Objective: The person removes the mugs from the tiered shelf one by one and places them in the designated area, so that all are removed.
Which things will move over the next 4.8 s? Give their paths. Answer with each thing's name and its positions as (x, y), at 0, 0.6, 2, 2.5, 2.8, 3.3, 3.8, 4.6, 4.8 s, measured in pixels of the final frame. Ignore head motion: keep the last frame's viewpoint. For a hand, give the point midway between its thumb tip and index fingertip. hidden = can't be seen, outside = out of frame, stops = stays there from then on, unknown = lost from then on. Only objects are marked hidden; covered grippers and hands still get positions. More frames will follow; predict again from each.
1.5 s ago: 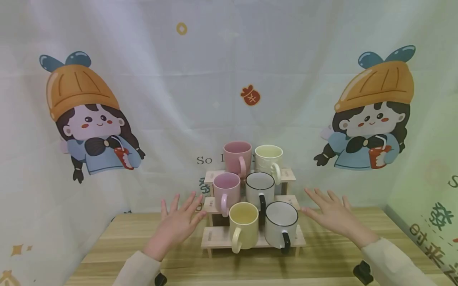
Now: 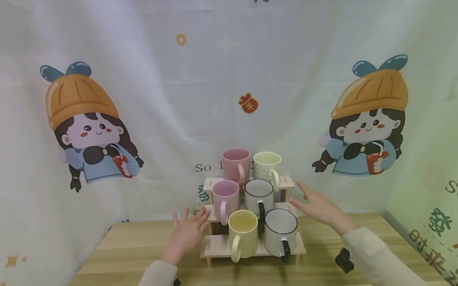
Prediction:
cream textured mug: (267, 167) (267, 167) (267, 167) (267, 167) (267, 167) (267, 167) (268, 167) (279, 169) (285, 168)
right hand: (283, 186) (281, 184) (273, 176) (268, 175) (267, 173) (265, 173) (267, 173) (279, 173) (285, 172)

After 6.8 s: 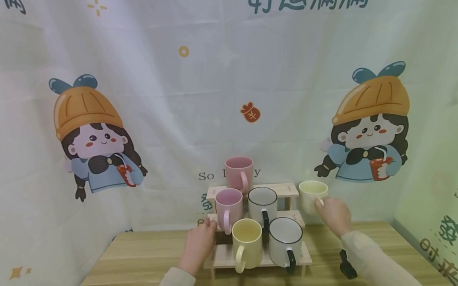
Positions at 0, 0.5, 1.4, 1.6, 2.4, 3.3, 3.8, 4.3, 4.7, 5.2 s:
cream textured mug: (313, 196) (313, 203) (312, 213) (310, 216) (310, 217) (309, 216) (306, 220) stops
right hand: (309, 202) (309, 207) (307, 217) (307, 219) (306, 225) (307, 223) (305, 222) (301, 215) (296, 212) (289, 203)

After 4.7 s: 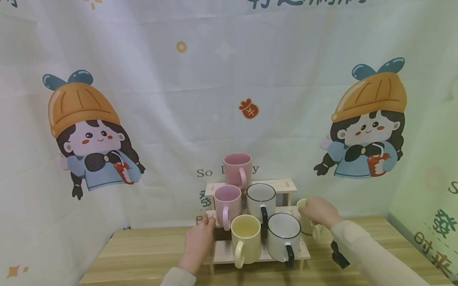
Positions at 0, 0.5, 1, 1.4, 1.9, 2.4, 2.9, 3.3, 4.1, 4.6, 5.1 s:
right hand: (295, 208) (288, 199) (277, 187) (277, 190) (271, 185) (263, 179) (255, 177) (244, 173) (233, 175) (235, 174) (235, 172)

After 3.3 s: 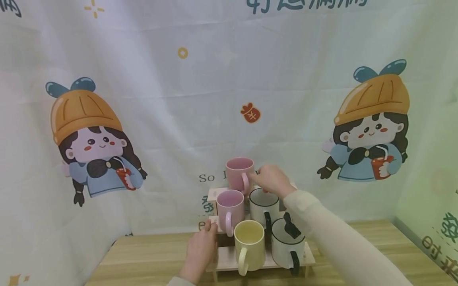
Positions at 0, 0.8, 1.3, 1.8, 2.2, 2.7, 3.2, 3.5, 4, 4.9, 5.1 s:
dusty rose mug: (240, 174) (239, 174) (239, 174) (239, 173) (241, 168) (247, 162) (261, 162) (269, 162) (284, 165) (309, 171) (315, 173)
right hand: (247, 177) (235, 179) (237, 179) (238, 176) (240, 172) (246, 167) (260, 168) (269, 168) (282, 171) (307, 177) (311, 179)

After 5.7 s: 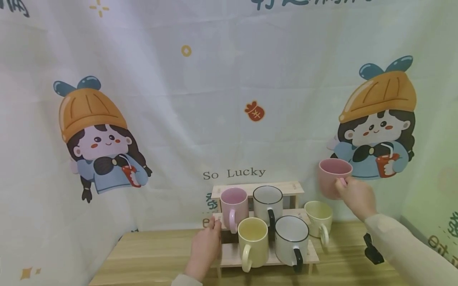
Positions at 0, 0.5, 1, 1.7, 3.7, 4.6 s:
dusty rose mug: (333, 178) (345, 187) (348, 200) (347, 211) stops
right hand: (329, 183) (339, 192) (342, 203) (341, 212) (340, 217) (338, 217)

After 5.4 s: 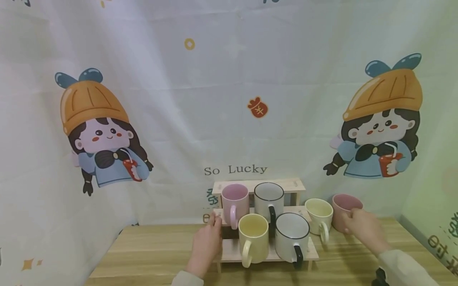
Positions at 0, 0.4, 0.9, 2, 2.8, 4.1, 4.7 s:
white mug with black rim: (269, 199) (269, 199) (269, 199) (269, 199) (269, 199) (269, 200) (274, 191)
right hand: (334, 213) (325, 209) (312, 208) (283, 210) (268, 207) (262, 206) (268, 196)

